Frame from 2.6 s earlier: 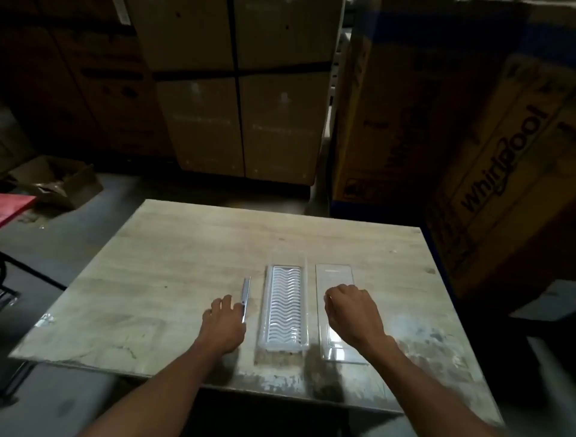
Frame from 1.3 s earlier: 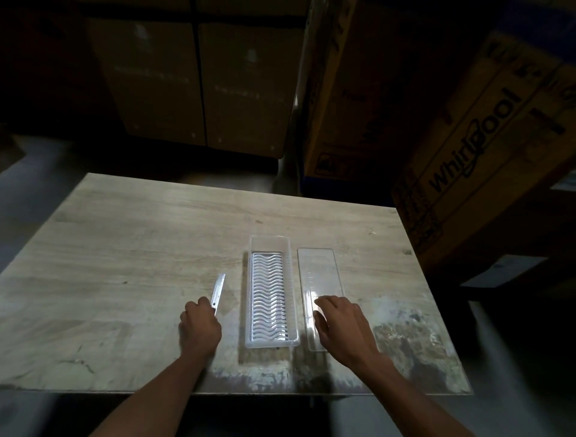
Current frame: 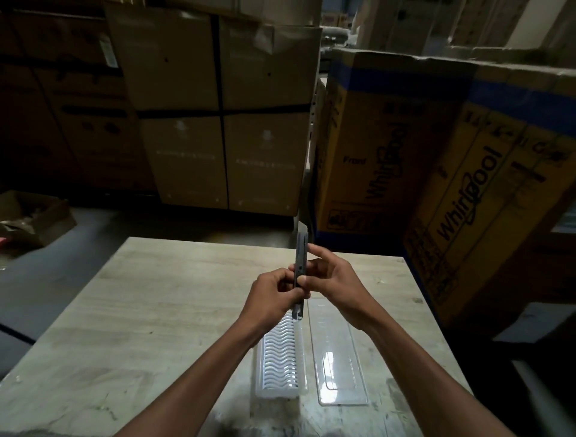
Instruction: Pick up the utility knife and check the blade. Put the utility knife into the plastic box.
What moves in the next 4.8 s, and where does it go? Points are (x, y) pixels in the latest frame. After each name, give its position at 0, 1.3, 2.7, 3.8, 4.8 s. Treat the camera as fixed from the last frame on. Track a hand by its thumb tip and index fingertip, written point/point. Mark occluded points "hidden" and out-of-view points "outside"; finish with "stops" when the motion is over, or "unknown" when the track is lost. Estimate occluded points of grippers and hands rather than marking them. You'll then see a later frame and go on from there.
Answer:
utility knife: (300, 275) (322, 270) (311, 265) (291, 272) (279, 330)
left hand: (303, 290)/(304, 282) (322, 308)/(322, 294) (301, 261)/(317, 271) (292, 283)/(298, 286) (237, 306)/(217, 271)
right hand: (299, 278)/(303, 243) (325, 255)/(337, 210) (309, 286)/(313, 247) (289, 301)/(296, 295) (283, 343)/(285, 342)

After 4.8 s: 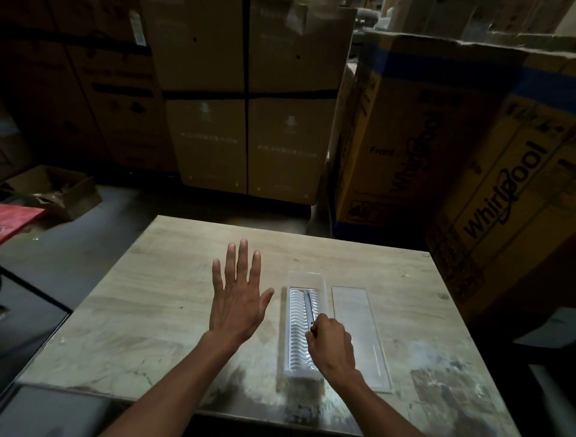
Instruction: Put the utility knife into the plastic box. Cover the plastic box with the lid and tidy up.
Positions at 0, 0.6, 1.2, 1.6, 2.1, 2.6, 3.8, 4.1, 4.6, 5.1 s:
clear plastic lid: (360, 336) (360, 336) (360, 336) (360, 336) (360, 336) (358, 334) (331, 309) (310, 320) stops
left hand: (272, 288)/(253, 253) (277, 302)/(262, 268) (267, 310)/(252, 279) (265, 311)/(250, 281) (271, 309)/(254, 287) (284, 316)/(268, 294) (302, 324)/(283, 297) (297, 339)/(280, 321) (296, 354)/(286, 344) (292, 351)/(286, 337)
right hand: (313, 327)/(315, 326) (309, 337)/(308, 330) (305, 338)/(306, 326) (308, 343)/(306, 329) (307, 314)/(313, 314) (334, 358)/(353, 349) (356, 336)/(348, 323) (336, 339)/(330, 330) (330, 340)/(326, 339) (330, 345)/(322, 333)

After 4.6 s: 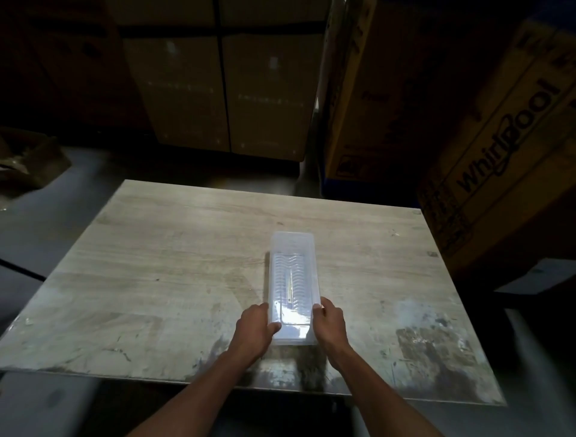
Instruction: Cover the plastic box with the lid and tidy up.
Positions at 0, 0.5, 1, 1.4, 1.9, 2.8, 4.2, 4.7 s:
left hand: (279, 323)/(269, 313) (275, 320)/(269, 305) (271, 317)/(265, 322) (272, 326)/(266, 321) (271, 326)/(263, 333) (269, 299)/(269, 267) (272, 285)/(278, 261) (271, 282)/(278, 258)
right hand: (315, 306)/(312, 304) (315, 312)/(307, 299) (315, 319)/(313, 311) (315, 326)/(310, 319) (309, 331)/(312, 325) (310, 332)/(316, 325) (314, 285)/(306, 254) (315, 288)/(309, 248)

